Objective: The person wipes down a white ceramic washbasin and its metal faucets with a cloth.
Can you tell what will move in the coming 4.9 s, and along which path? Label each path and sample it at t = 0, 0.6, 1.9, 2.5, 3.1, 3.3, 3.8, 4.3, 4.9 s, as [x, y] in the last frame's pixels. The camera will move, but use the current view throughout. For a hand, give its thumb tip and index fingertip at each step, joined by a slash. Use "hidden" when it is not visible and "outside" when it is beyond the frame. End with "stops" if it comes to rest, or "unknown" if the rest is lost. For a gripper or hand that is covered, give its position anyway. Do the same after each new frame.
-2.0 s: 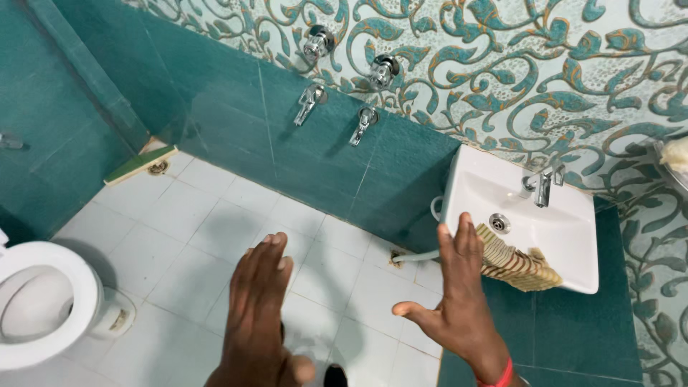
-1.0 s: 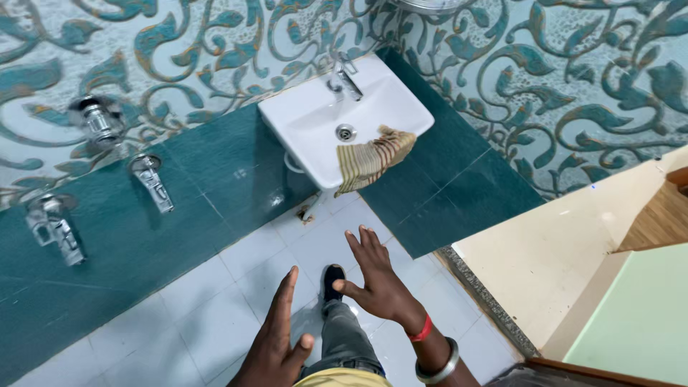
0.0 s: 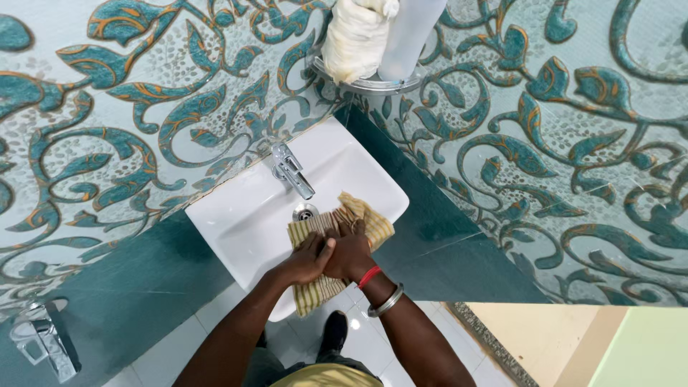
striped yellow-brown cloth: [335, 234] [292, 248] [283, 243] [326, 223] [368, 170] [374, 176] [342, 218] [331, 227] [370, 184]
left hand: [332, 242]/[320, 233] [293, 311]/[285, 283] [289, 270]/[269, 244] [351, 268]/[331, 239] [381, 229]/[371, 191] [385, 225]/[372, 192] [329, 296]/[339, 245] [322, 294]/[324, 271] [398, 234]/[378, 210]
right hand: [323, 263]/[325, 239] [283, 290]/[296, 251] [267, 284]/[275, 243] [334, 256]/[337, 234] [370, 200]/[374, 189] [372, 196]/[396, 176] [336, 240]/[364, 226] [330, 251]/[361, 238] [381, 202]/[402, 177]

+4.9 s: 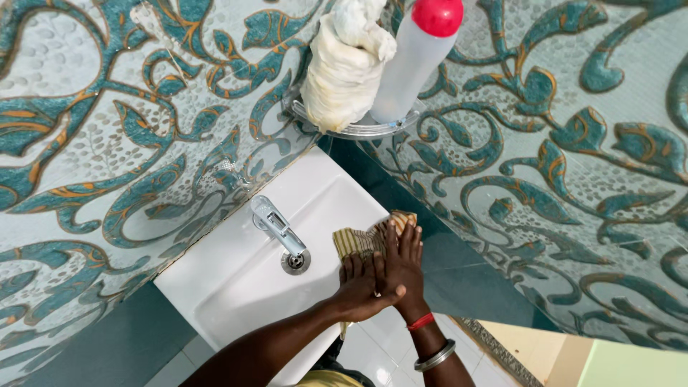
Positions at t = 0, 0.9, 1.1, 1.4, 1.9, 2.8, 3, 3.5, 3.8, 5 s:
striped yellow-brown cloth: [367, 245] [350, 211] [354, 210] [372, 219] [378, 251] [301, 344] [281, 370] [288, 370] [287, 353] [240, 334]
left hand: [402, 293]/[374, 255] [389, 218]/[347, 206] [396, 226]/[350, 207] [424, 255]/[373, 220] [394, 337]/[373, 268] outside/[269, 385] outside outside/[282, 368] [266, 382]/[274, 354] [221, 330]/[249, 324]
right hand: [378, 251]/[399, 221] [349, 205]/[347, 167] [359, 206]/[355, 177] [379, 220]/[375, 204] [390, 253]/[424, 232] [298, 359]/[347, 337] outside/[320, 361] outside/[290, 340] [293, 378]/[293, 347] outside/[225, 327]

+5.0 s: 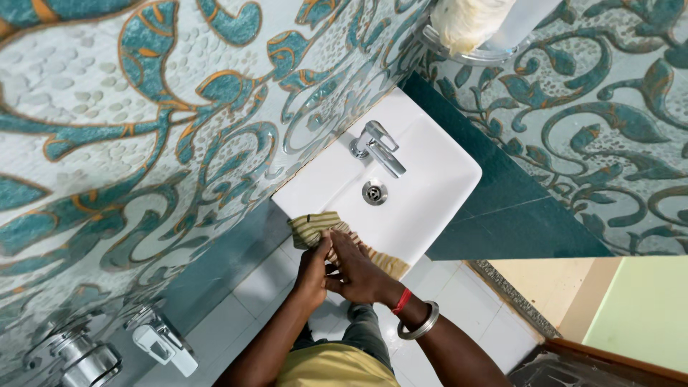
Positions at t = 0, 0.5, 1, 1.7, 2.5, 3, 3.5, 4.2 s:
striped yellow-brown cloth: [340, 239] [337, 241] [332, 240] [362, 251] [359, 241] [354, 229] [361, 210] [365, 214]
left hand: [324, 234]/[339, 236] [329, 228]/[333, 220] [335, 240]/[329, 228] [356, 263]/[345, 245] [367, 270]/[361, 250] [368, 250]/[365, 233] [379, 214]/[374, 195] [383, 234]/[375, 212]
right hand: [325, 283]/[330, 230] [323, 268]/[327, 226] [337, 279]/[345, 240] [353, 314]/[362, 285] [362, 318]/[375, 265] [344, 308]/[368, 250] [355, 260]/[370, 234] [358, 280]/[366, 237]

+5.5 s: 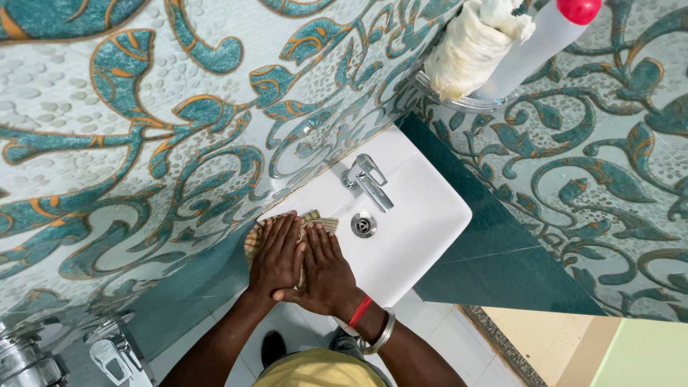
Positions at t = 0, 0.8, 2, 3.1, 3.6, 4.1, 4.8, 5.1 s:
striped yellow-brown cloth: [290, 239] [309, 214] [282, 243] [349, 315] [306, 279] [289, 231] [323, 283] [354, 303]
left hand: [302, 243]/[296, 216] [339, 218]/[327, 185] [262, 252]/[287, 239] [340, 328]/[354, 305] [301, 286]/[317, 268] [277, 251]/[295, 234] [335, 308]/[346, 291] [367, 323]/[383, 305]
right hand: [275, 297]/[305, 233] [316, 248]/[327, 196] [253, 307]/[271, 258] outside/[358, 352] [303, 336]/[308, 301] [256, 284]/[272, 251] [321, 355]/[336, 313] [354, 374]/[359, 334]

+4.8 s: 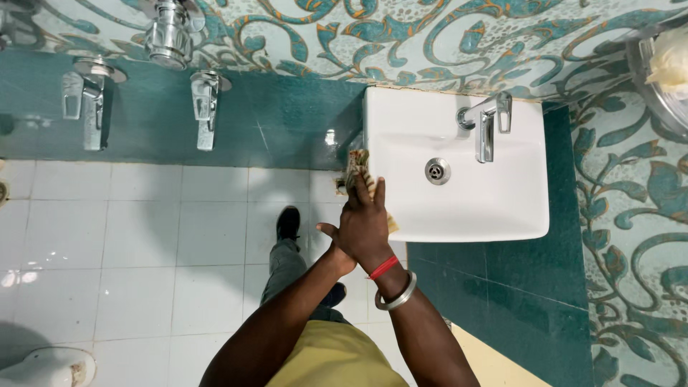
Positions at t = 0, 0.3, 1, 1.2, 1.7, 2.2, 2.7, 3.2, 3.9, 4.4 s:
striped yellow-brown cloth: [360, 183] [374, 217] [365, 191] [357, 147] [354, 96] [355, 133] [365, 186] [375, 249] [442, 246] [435, 228]
left hand: [351, 213]/[368, 211] [367, 246]/[389, 246] [359, 195]/[377, 200] [359, 150]/[369, 162] [386, 101]/[384, 100] [350, 164]/[364, 158] [370, 229]/[376, 202] [376, 258]/[378, 250] [429, 259]/[419, 230] [404, 254]/[430, 226]
right hand: [318, 230]/[354, 211] [336, 263]/[362, 241] [341, 244]/[360, 209] [336, 198]/[357, 160] [345, 134]/[393, 97] [310, 203]/[356, 140] [321, 265]/[361, 219] [354, 321]/[397, 265] [443, 285]/[407, 249] [434, 252]/[397, 213]

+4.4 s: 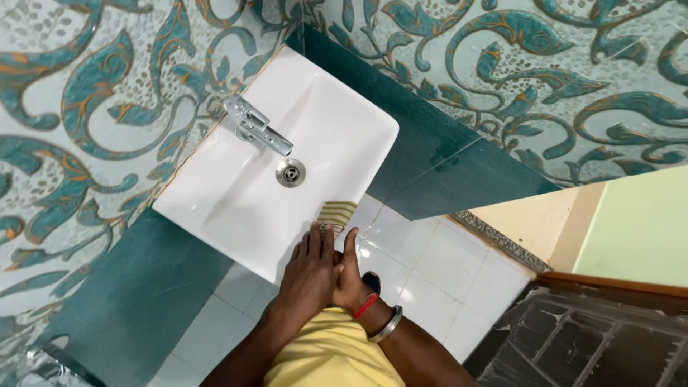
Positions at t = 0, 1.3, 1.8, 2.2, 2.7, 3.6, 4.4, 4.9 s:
striped yellow-brown cloth: [335, 218] [329, 236] [347, 213] [366, 174] [387, 135] [333, 89] [363, 93] [370, 106]
left hand: [341, 267]/[328, 229] [318, 269]/[301, 225] [325, 252]/[302, 215] [324, 238]/[298, 207] [325, 234]/[298, 212] [349, 226]/[307, 210] [342, 220]/[308, 213] [345, 221]/[312, 212]
right hand: [359, 227]/[305, 244] [329, 239]/[300, 237] [344, 197]/[326, 202] [368, 155]/[349, 162] [386, 117]/[372, 124] [304, 86]/[322, 88] [354, 93]/[353, 99] [357, 128]/[383, 95]

